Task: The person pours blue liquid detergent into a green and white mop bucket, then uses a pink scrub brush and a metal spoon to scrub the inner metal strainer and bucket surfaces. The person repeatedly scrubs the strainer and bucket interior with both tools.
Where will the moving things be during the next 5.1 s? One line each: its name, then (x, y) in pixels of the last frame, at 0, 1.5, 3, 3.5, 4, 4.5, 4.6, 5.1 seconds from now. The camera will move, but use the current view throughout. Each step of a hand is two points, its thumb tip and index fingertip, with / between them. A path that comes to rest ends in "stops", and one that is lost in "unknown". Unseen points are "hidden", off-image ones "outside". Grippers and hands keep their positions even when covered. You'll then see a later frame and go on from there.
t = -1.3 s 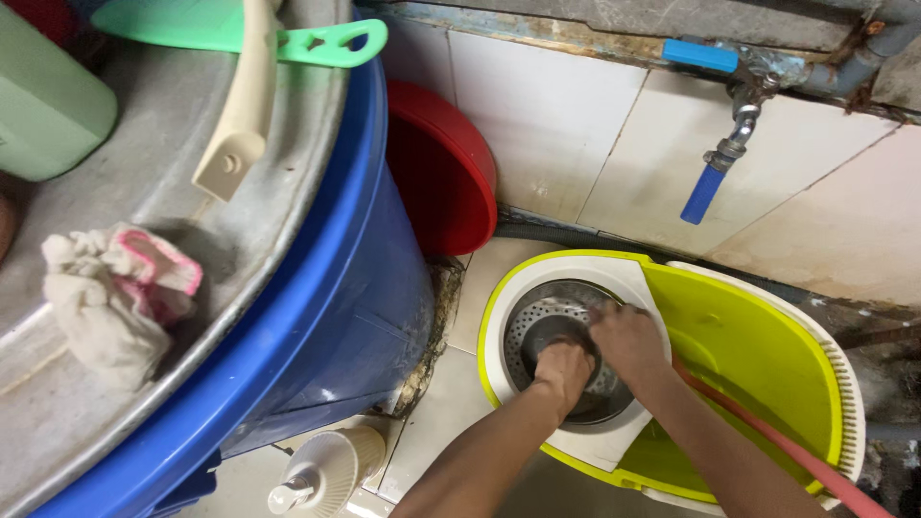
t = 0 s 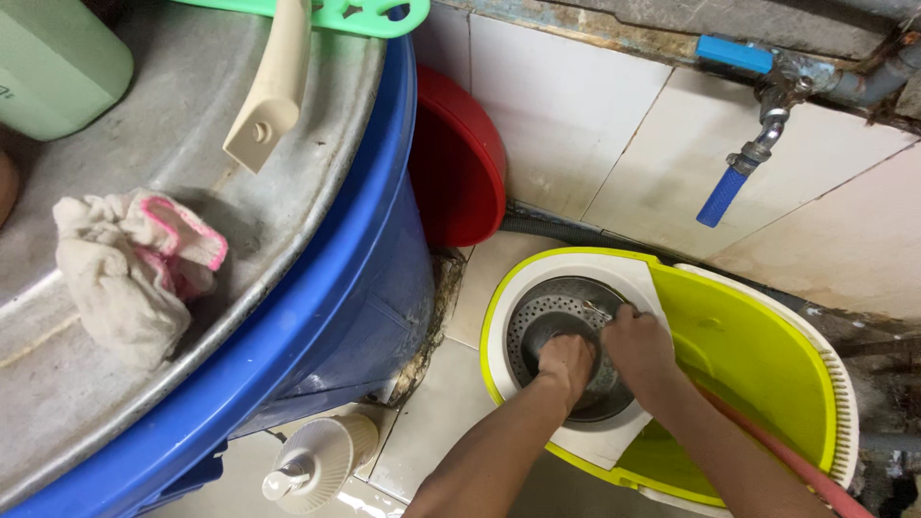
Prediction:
metal spoon-like scrubbing tool: (599, 312) (594, 309) (558, 316) (556, 310) (589, 313) (586, 310) (594, 308) (585, 302)
right hand: (619, 345)/(618, 340) (618, 336)/(619, 332) (593, 336)/(590, 329) (587, 330)/(595, 333) (602, 330)/(611, 339) (604, 323)/(605, 319) (621, 328)/(623, 331) (608, 323)/(610, 323)

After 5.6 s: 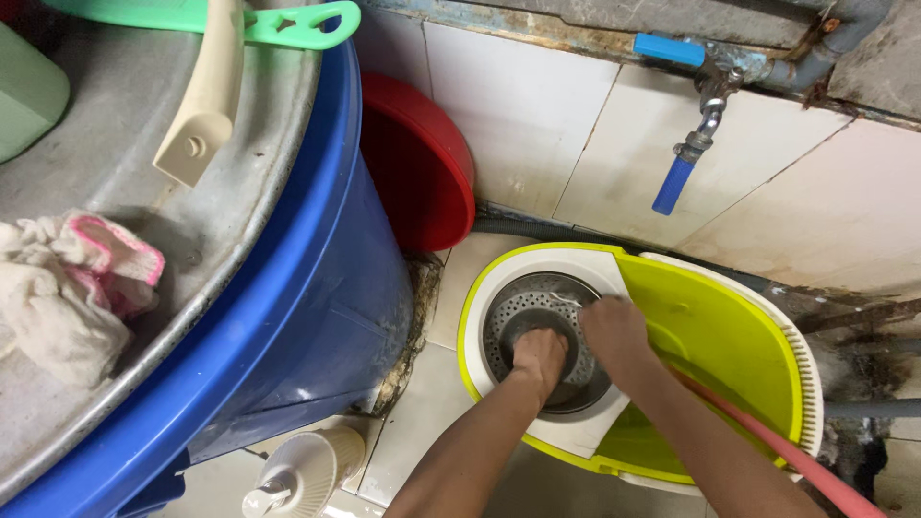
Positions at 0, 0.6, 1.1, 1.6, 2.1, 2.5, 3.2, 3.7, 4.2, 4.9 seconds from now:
metal spoon-like scrubbing tool: (568, 301) (580, 290) (575, 307) (566, 308) (566, 308) (593, 317) (588, 311) (580, 318) (577, 310) (571, 333)
right hand: (591, 321)/(593, 323) (623, 312)/(604, 290) (597, 324)/(599, 328) (587, 338)/(588, 335) (585, 332)/(585, 329) (613, 332)/(590, 316) (612, 322)/(608, 319) (602, 326)/(607, 334) (598, 314)/(598, 314) (591, 358)/(591, 362)

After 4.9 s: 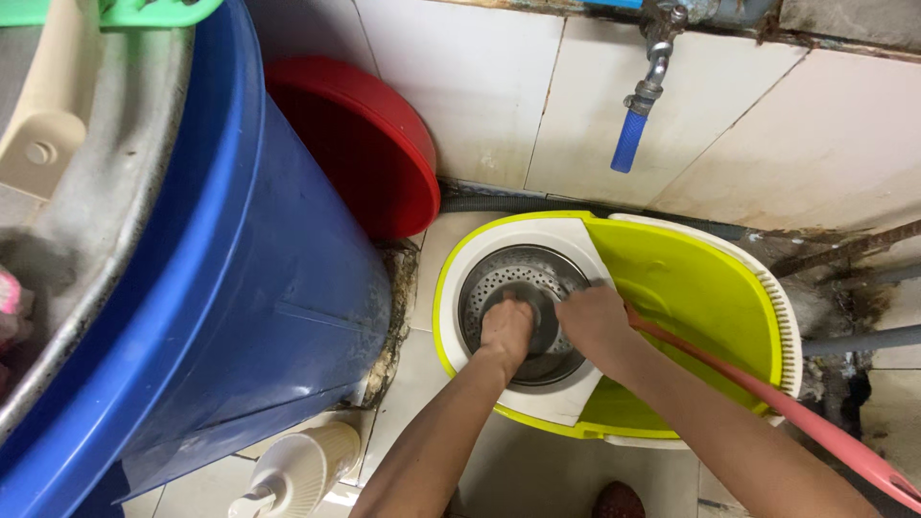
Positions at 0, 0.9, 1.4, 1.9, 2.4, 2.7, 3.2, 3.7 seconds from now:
metal spoon-like scrubbing tool: (551, 299) (540, 297) (558, 281) (565, 304) (564, 297) (550, 274) (546, 270) (558, 250)
left hand: (518, 317)/(520, 319) (532, 304)/(507, 294) (534, 309)/(533, 310) (535, 318)/(538, 314) (536, 318)/(541, 311) (543, 308)/(544, 311) (534, 321)/(537, 310) (543, 307)/(545, 306)
right hand: (572, 322)/(573, 326) (562, 311)/(565, 315) (575, 299)/(578, 300) (592, 316)/(593, 322) (590, 320)/(593, 324) (574, 289)/(575, 291) (571, 284)/(575, 286) (592, 252)/(596, 249)

